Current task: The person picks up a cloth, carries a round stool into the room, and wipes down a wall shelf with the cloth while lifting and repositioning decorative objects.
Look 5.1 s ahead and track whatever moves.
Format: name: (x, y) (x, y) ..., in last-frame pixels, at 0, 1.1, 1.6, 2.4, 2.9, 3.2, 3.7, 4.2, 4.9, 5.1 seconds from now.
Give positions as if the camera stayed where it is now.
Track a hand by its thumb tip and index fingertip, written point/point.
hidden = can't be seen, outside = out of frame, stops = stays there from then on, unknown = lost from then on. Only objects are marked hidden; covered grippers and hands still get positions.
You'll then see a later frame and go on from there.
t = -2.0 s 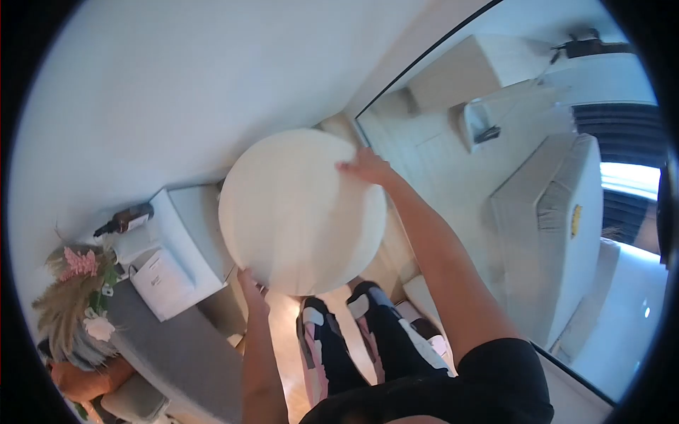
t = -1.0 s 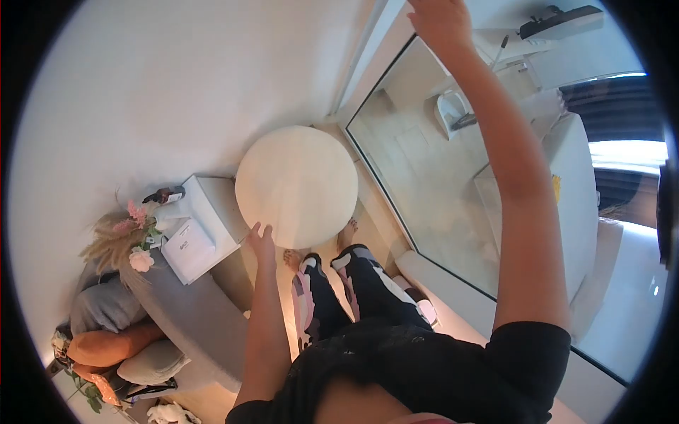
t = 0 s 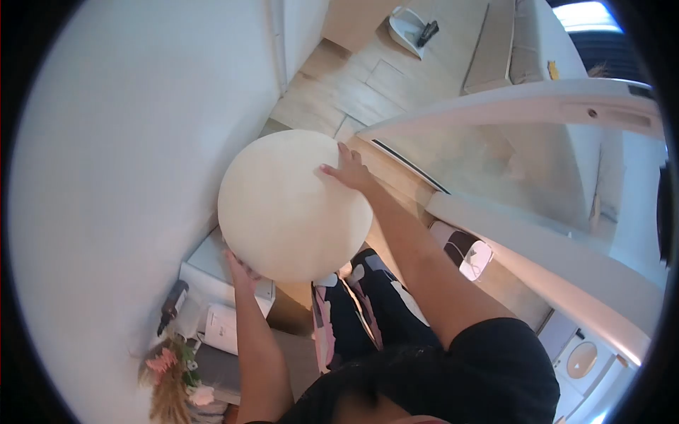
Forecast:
round cream stool: (295, 206) (485, 52) (525, 3) outside stops
sliding glass door: (509, 180) (509, 180) (509, 180) (509, 180) (509, 180) (509, 180) (509, 180) (621, 271) (616, 281) (607, 291)
left hand: (229, 249)/(243, 250) (418, 20)/(414, 41) outside outside outside (564, 30)/(569, 47) unknown
right hand: (321, 168)/(343, 147) (540, 57)/(533, 76) (557, 11)/(561, 25) outside (492, 2)/(491, 4) (479, 3)/(469, 1) (497, 28)/(484, 30) (491, 1)/(477, 2) (497, 13)/(481, 14) (507, 10)/(491, 10)

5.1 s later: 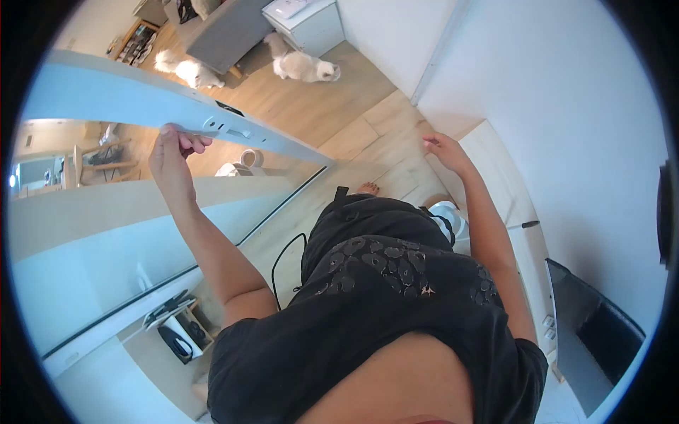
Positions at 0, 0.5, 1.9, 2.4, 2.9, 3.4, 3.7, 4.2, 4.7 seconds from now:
sliding glass door: (138, 207) (175, 168) (226, 23) outside outside (390, 80) hidden hidden hidden
yellow multicolored cleaning cloth: (365, 351) (365, 351) (365, 351) (365, 351) (365, 351) (365, 351) (365, 351) (373, 351) (409, 363)
left hand: (161, 128)/(183, 142) (259, 26)/(267, 49) outside outside outside outside (559, 53)/(556, 25) (540, 377)/(544, 382) (543, 374)/(544, 377)
right hand: (426, 143)/(425, 139) (322, 20)/outside outside (502, 25)/(511, 17) (487, 90)/(492, 88) (448, 268)/(448, 267) (380, 349)/(378, 355) (390, 360)/(391, 363) (410, 374)/(415, 369)

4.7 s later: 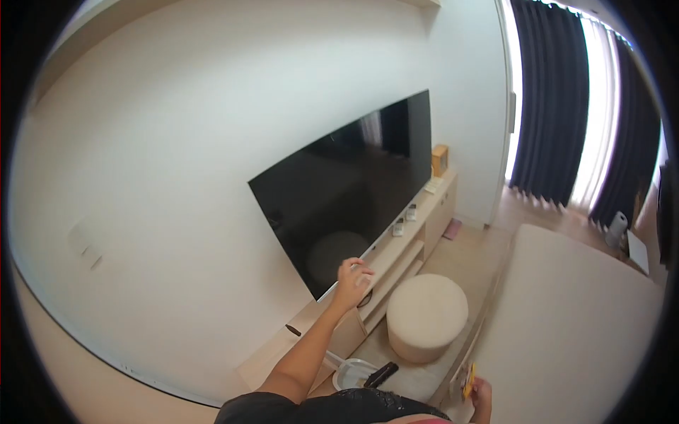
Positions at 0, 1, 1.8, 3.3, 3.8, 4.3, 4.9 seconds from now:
round cream stool: (426, 317) (426, 317) (426, 317) (474, 227) (471, 219) stops
yellow multicolored cleaning cloth: (469, 382) (477, 302) (500, 252) (496, 217) (492, 155) (481, 127) (473, 71)
left hand: (368, 279)/(371, 274) (352, 274)/(355, 272) (453, 226)/(451, 228) (454, 210)/(451, 218) (460, 194)/(459, 196) (470, 154)/(470, 155) (472, 51)/(471, 48)
right hand: (473, 381)/(468, 377) (480, 303)/(482, 299) (501, 252)/(502, 254) (496, 212)/(499, 218) (497, 152)/(497, 154) (484, 124)/(482, 127) (471, 69)/(468, 70)

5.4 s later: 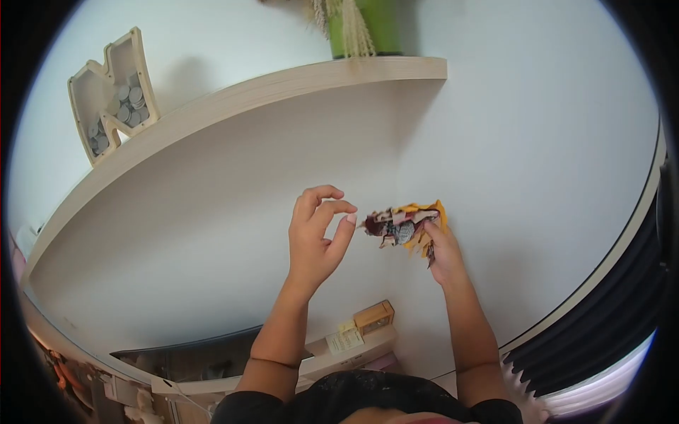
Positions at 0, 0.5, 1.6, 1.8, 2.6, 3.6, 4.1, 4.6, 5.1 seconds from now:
yellow multicolored cleaning cloth: (407, 228) (428, 132) outside outside (380, 11) (377, 47) (329, 42) (387, 50) (392, 45)
green vase with dried flowers: (363, 26) (363, 26) (295, 2) (262, 14) (256, 10) (255, 14) (254, 12) (256, 6) (251, 8)
left hand: (348, 217)/(349, 211) (307, 8)/outside outside/(264, 3) (259, 4)/(229, 15) (261, 9)/(198, 14) (257, 11)/(218, 15) (259, 14)/(198, 24) (259, 12)/(206, 17) (254, 11)/(194, 23)
right hand: (428, 221)/(421, 211) (448, 125)/(440, 119) outside outside (394, 2)/outside (371, 51)/(378, 58) (333, 50)/(323, 53) (382, 52)/(381, 53) (344, 34)/(346, 25)

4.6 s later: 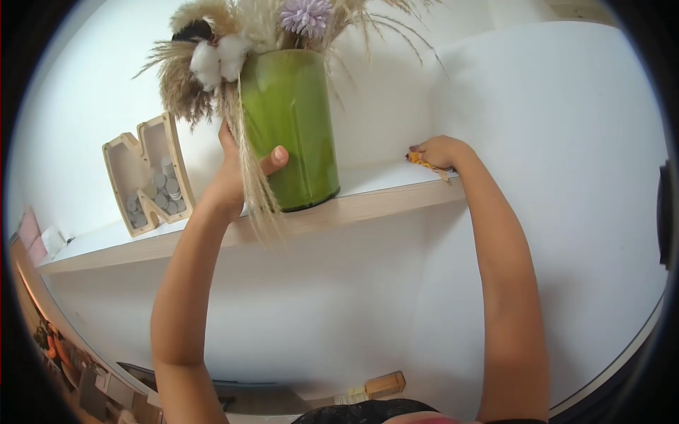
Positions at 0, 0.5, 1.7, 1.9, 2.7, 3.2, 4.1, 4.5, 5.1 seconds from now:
yellow multicolored cleaning cloth: (424, 161) (428, 169) (428, 169) (428, 169) (428, 169) (428, 169) (428, 169) (408, 163) (430, 157)
green vase with dried flowers: (290, 125) (283, 128) (266, 157) (259, 167) (44, 243) (67, 213) (96, 199) stops
left hand: (290, 148)/(239, 123) (285, 145)/(227, 129) (281, 177)/(258, 142) (261, 183)/(237, 132) (41, 243)/(37, 219) (68, 227)/(67, 213) (92, 212)/(84, 204) (86, 275)/(83, 274) (146, 326)/(141, 321)
right hand: (420, 158)/(418, 155) (382, 146)/(385, 130) (273, 171)/(298, 137) (250, 175)/(285, 126) (43, 246)/(57, 214) (71, 228)/(90, 200) (196, 258)/(198, 244) (413, 157)/(416, 150) (446, 160)/(448, 158)

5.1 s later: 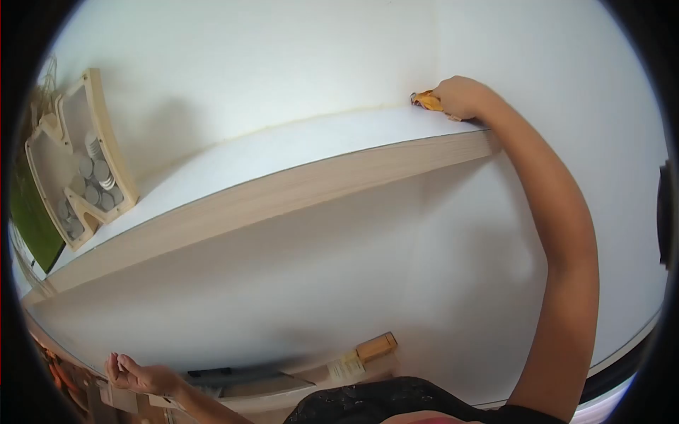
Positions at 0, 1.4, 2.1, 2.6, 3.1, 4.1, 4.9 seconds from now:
yellow multicolored cleaning cloth: (435, 103) (447, 74) (266, 191) (198, 143) (238, 148) (204, 157) (95, 150)
wooden letter N coin bank: (81, 161) (81, 161) (81, 161) (81, 161) (81, 161) (42, 196) hidden
left hand: (118, 360)/(111, 354) (121, 408)/(124, 404) outside outside outside unknown
right hand: (454, 107)/(453, 105) (454, 66)/(434, 63) (278, 170)/(271, 162) (188, 122)/(181, 117) (240, 138)/(224, 144) (196, 152)/(190, 154) (80, 157)/(91, 155)

